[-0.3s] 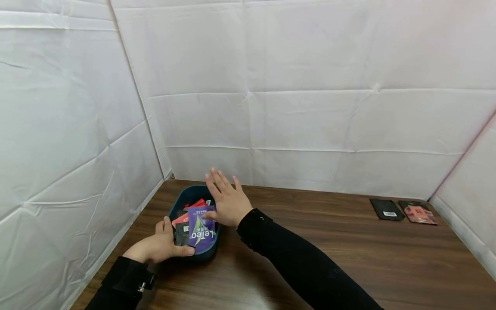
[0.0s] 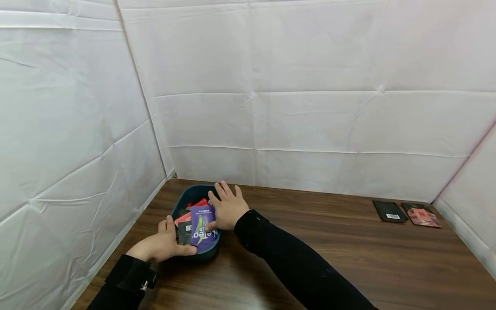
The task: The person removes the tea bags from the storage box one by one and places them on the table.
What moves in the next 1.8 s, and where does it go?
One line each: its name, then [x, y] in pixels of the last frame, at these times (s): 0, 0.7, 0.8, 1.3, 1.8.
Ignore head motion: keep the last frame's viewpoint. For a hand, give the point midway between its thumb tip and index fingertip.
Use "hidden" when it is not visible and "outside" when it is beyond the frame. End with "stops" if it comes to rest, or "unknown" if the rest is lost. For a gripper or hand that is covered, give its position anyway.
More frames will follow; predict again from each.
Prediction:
right hand: [210, 207] [211, 215] [212, 217] [213, 225] [216, 221]

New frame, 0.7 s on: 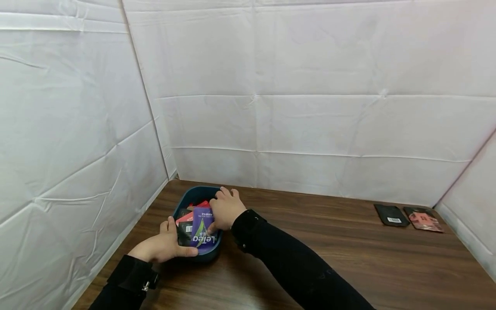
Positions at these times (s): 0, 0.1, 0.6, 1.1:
right hand: [213, 216] [213, 218] [215, 226] [217, 222]

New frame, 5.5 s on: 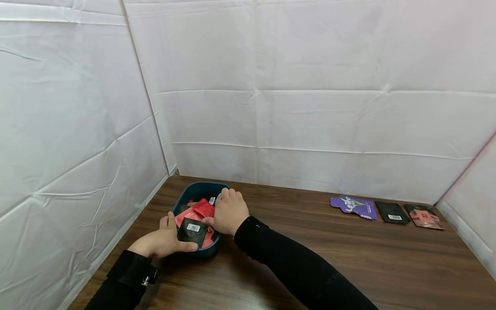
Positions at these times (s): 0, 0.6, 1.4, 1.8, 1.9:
small red tea bag: [204, 208] [202, 211] [196, 204] [228, 183] [246, 181]
right hand: [217, 209] [215, 220] [215, 209] [246, 192] [260, 190]

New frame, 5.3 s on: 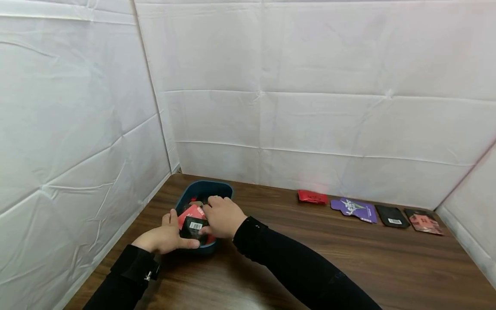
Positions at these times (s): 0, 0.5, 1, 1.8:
black tea bag with barcode: [194, 229] [193, 229] [193, 230] [236, 174]
right hand: [207, 218] [208, 227] [208, 226] [253, 183]

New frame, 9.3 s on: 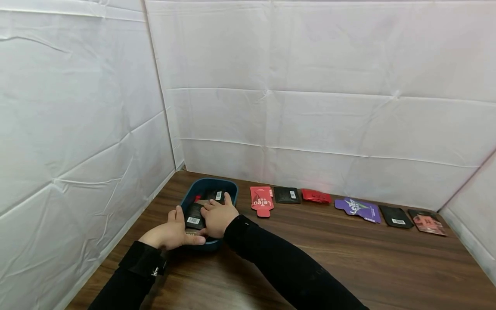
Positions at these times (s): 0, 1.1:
black and green tea bag: [196, 216] [209, 204]
right hand: [203, 218] [217, 210]

